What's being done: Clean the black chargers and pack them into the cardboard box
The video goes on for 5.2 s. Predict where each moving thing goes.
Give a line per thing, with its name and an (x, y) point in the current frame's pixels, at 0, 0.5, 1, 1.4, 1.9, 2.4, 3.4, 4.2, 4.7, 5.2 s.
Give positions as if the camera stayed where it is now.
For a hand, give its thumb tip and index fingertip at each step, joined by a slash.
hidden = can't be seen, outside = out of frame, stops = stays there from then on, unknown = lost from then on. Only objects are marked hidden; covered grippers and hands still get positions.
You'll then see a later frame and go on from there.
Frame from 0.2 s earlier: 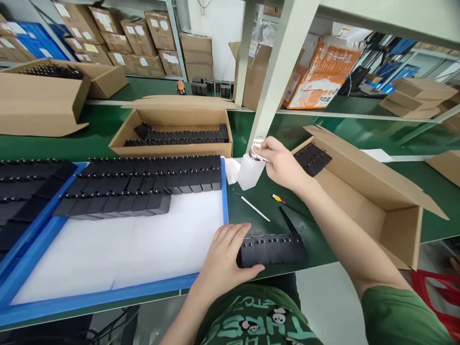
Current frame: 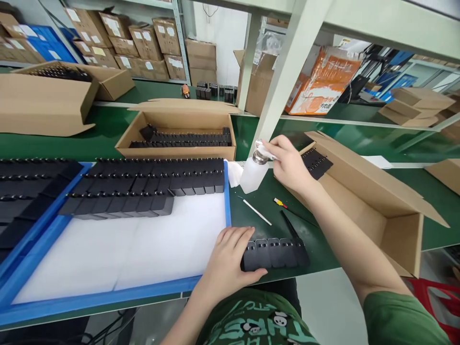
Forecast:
right hand: (271, 152)/(255, 148) (263, 161)/(259, 162) (262, 159)/(259, 164) (264, 159)/(258, 163) (264, 160)/(256, 157) (256, 164)/(255, 151) (258, 159)/(257, 150) (257, 161)/(265, 139) (258, 161)/(260, 147) (258, 161)/(260, 147)

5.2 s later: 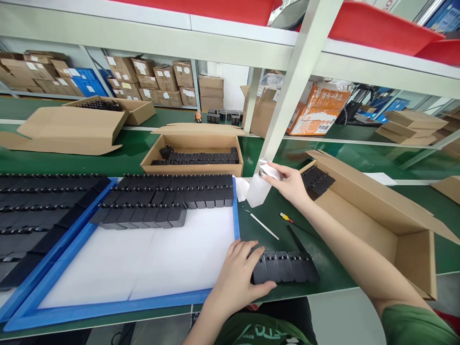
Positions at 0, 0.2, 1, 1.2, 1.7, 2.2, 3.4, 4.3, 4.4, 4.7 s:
white cleaning wipe: (270, 171) (270, 171) (270, 169) (273, 168) (267, 169) (314, 255) (274, 267) (304, 265) (305, 272) (350, 286)
bunch of three black chargers: (270, 267) (270, 267) (270, 267) (270, 267) (269, 267) (271, 266) (270, 263) (289, 268) (289, 268) (280, 267)
pair of black chargers: (304, 266) (304, 266) (304, 266) (304, 266) (304, 266) (304, 266) (304, 266) (309, 258) (309, 259) (302, 263)
left hand: (272, 284)/(266, 252) (272, 284)/(266, 252) (271, 283)/(264, 251) (271, 285)/(264, 252) (271, 283)/(264, 250) (278, 290)/(270, 248) (265, 269)/(268, 240) (290, 277)/(290, 254) (290, 277)/(290, 253) (287, 282)/(278, 251)
right hand: (264, 177)/(266, 165) (264, 177)/(265, 165) (263, 176)/(267, 160) (273, 168)/(272, 159) (272, 174)/(262, 175) (319, 261)/(311, 243) (280, 298)/(262, 264) (323, 286)/(304, 258) (325, 295)/(303, 266) (371, 299)/(356, 278)

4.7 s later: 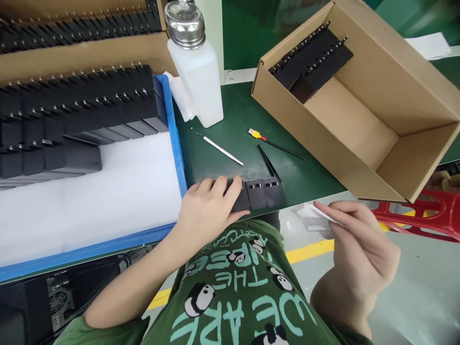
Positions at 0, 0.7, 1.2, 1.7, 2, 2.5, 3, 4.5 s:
white cleaning wipe: (313, 217) (234, 171) (216, 186) (216, 250) (248, 218) (209, 246) (222, 205) (222, 205)
bunch of three black chargers: (237, 196) hidden hidden hidden hidden hidden hidden (383, 88)
left hand: (245, 208)/(236, 181) (118, 173)/(185, 180) (141, 166)/(195, 176) (103, 191)/(183, 178) (101, 207)/(158, 176) (150, 189)/(184, 179) (124, 248)/(147, 192) (371, 107)/(367, 89)
right hand: (335, 222)/(325, 207) (250, 209)/(207, 197) (198, 233)/(174, 217) (237, 298)/(167, 328) (249, 246)/(222, 253) (231, 285)/(186, 325) (201, 215)/(194, 151) (346, 104)/(344, 95)

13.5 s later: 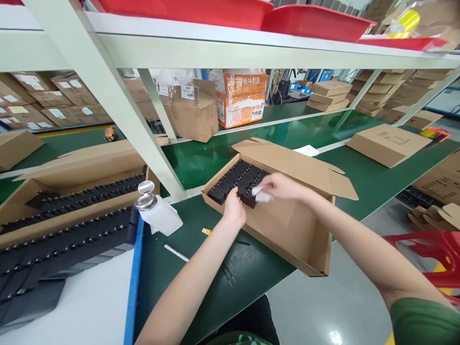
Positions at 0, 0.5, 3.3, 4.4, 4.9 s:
white cleaning wipe: (261, 194) hidden (245, 250) stops
bunch of four black chargers: (25, 301) (25, 301) outside outside (166, 338)
left hand: (237, 183)/(240, 186) (230, 179)/(234, 181) outside outside/(103, 340) outside/(131, 316)
right hand: (259, 195)/(258, 188) (230, 185)/(234, 178) outside/(60, 315) outside/(120, 324) (241, 267)/(239, 246)

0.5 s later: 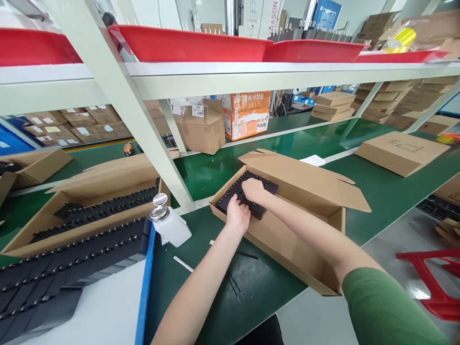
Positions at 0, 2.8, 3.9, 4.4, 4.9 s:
white cleaning wipe: hidden (253, 264) (253, 264) (253, 264) (250, 320)
bunch of four black chargers: (36, 309) outside outside outside outside
left hand: (237, 190)/(241, 192) (5, 336)/(1, 310) outside outside/(144, 327) outside/(163, 317)
right hand: (237, 196)/(241, 189) outside/(83, 321) outside/(134, 334) (249, 281)/(247, 259) outside/(221, 340)

